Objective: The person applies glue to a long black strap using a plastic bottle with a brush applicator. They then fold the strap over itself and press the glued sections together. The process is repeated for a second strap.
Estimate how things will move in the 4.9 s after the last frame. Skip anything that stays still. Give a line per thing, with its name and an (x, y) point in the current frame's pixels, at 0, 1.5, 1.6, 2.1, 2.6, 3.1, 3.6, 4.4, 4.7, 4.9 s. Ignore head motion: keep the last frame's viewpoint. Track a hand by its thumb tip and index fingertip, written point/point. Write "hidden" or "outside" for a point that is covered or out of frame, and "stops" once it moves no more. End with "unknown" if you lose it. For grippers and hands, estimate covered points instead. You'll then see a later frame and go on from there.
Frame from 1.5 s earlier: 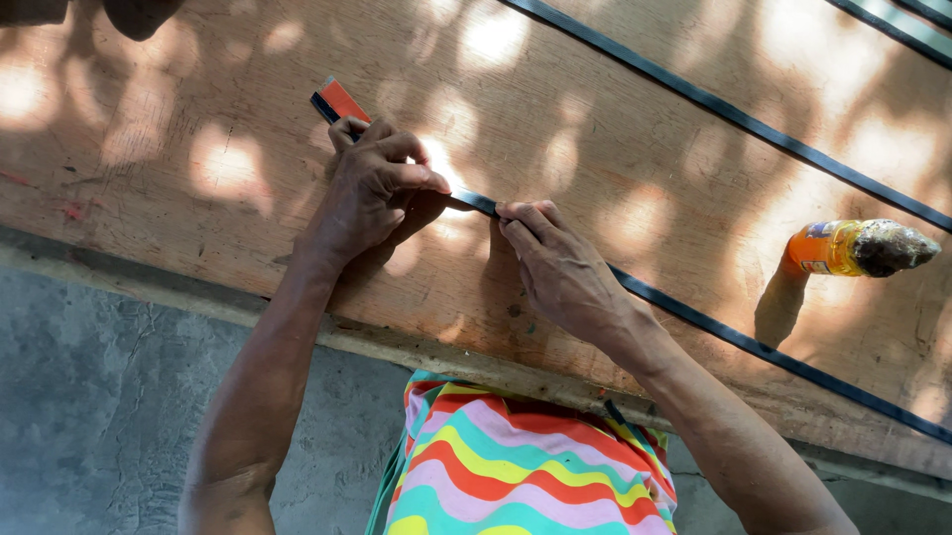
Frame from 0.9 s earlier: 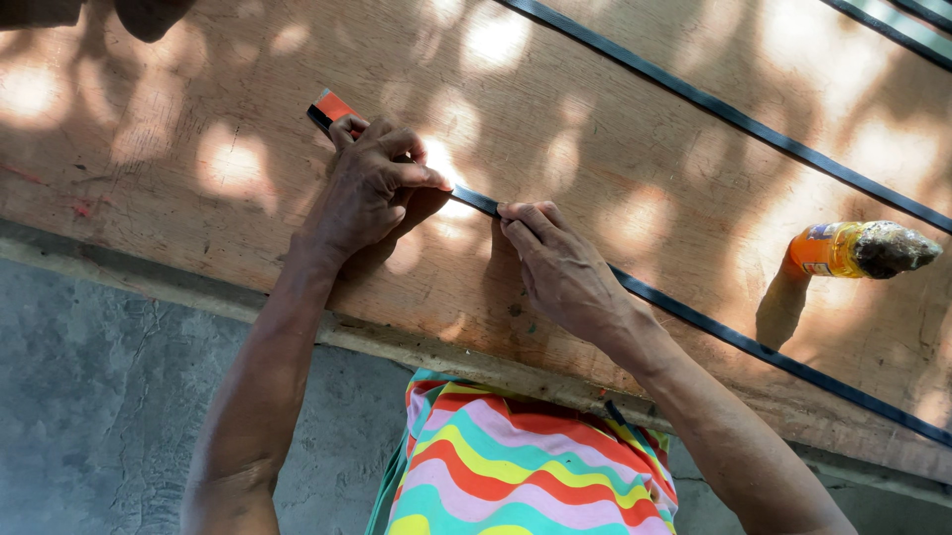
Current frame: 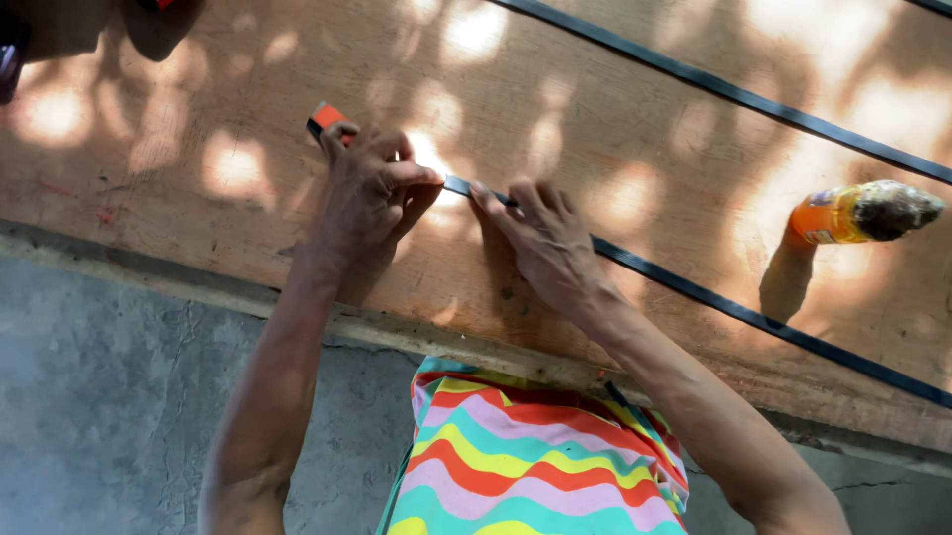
long black strap: (647, 269) (733, 311) (732, 310) (731, 306) (725, 306) (724, 307) (724, 306) (711, 301) stops
left hand: (426, 190)/(438, 189) (542, 264)/(580, 260) (543, 263)/(580, 260) (540, 258)/(561, 248) (526, 255)/(553, 249) (526, 255)/(549, 237) (517, 244)/(537, 237) (513, 234)/(522, 228) (513, 234)/(523, 229) (507, 233)/(521, 222)
right hand: (525, 230)/(483, 192) (642, 300)/(638, 265) (635, 303)/(627, 263) (615, 312)/(603, 281) (613, 307)/(600, 276) (596, 302)/(580, 263) (591, 299)/(571, 252) (566, 288)/(552, 248) (567, 285)/(547, 234) (553, 281)/(536, 234)

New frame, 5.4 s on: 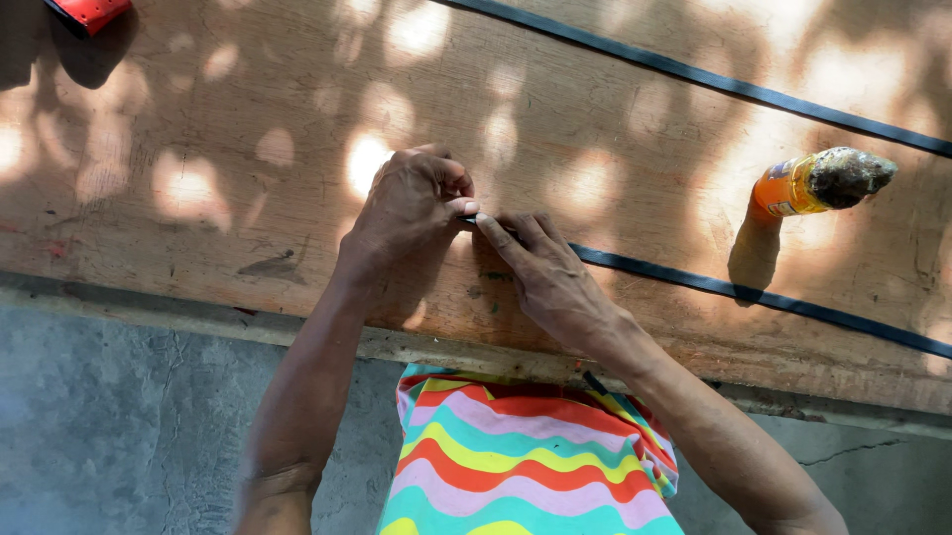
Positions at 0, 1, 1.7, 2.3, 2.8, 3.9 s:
long black strap: (684, 278) (698, 271) (732, 289) (702, 286) (717, 298) (705, 286)
orange plastic glue bottle: (817, 183) (817, 183) (630, 221) (529, 230) (514, 197) (507, 232)
left hand: (478, 208)/(466, 204) (428, 211)/(442, 187) (589, 305)/(596, 252) (588, 334)/(582, 297) (588, 338)/(586, 293) (462, 233)/(451, 218)
right hand: (522, 274)/(481, 216) (716, 248)/(805, 220) (593, 240)/(642, 181) (514, 264)/(537, 199) (499, 242)/(520, 156) (483, 256)/(527, 201)

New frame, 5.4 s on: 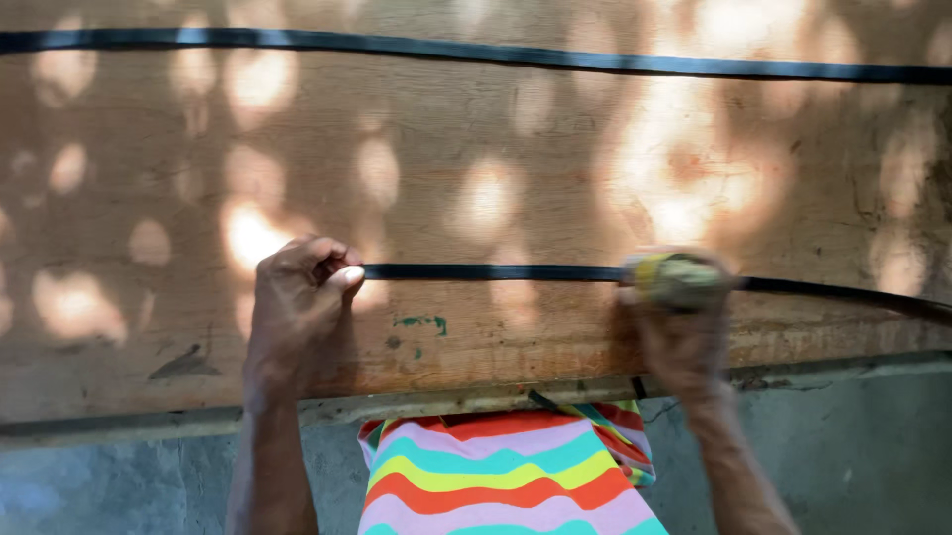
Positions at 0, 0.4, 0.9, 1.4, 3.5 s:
long black strap: (607, 273) (617, 260) (541, 256) (534, 257) (538, 266)
orange plastic glue bottle: (674, 279) (804, 263) (599, 264) (741, 260) (634, 275)
left hand: (358, 272)/(356, 267) (308, 259)/(308, 252) (479, 258)/(459, 250) (383, 258)/(371, 268) (630, 314)/(628, 234)
right hand: (624, 292)/(677, 257) (736, 268)/(821, 245) (571, 288)/(621, 241) (677, 266)/(752, 232) (861, 290)/(936, 206)

